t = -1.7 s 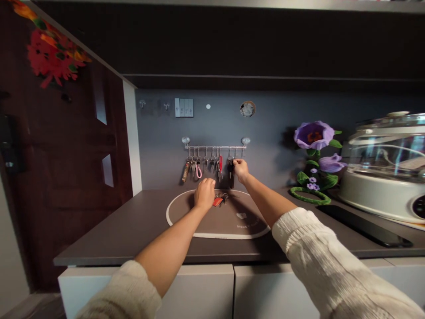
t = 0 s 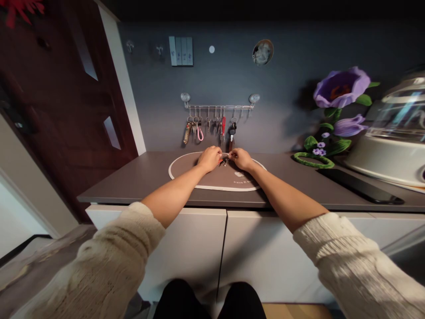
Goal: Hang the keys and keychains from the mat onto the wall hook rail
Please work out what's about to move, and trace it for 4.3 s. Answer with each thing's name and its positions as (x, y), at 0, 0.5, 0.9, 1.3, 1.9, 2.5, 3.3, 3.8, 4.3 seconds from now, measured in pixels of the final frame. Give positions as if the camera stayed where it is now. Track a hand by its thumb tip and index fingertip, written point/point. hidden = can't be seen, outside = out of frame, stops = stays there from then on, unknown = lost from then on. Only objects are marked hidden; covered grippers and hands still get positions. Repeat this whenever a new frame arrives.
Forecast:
dark key bunch with metal keys: (226, 159) (226, 153) (225, 153) (223, 152) (224, 151) (226, 150) (240, 142) (249, 124) (246, 123)
left hand: (220, 154)/(222, 155) (221, 148)/(222, 148) (222, 146)/(223, 149) (221, 143)/(223, 146) (220, 142)/(222, 146) (221, 143)/(223, 146) (221, 147)/(222, 150) stops
right hand: (229, 156)/(228, 157) (229, 146)/(228, 147) (227, 145)/(225, 146) (224, 149)/(222, 146) (225, 147)/(223, 145) (226, 145)/(224, 150) (238, 136)/(236, 141) (248, 118)/(246, 121) (244, 116)/(243, 120)

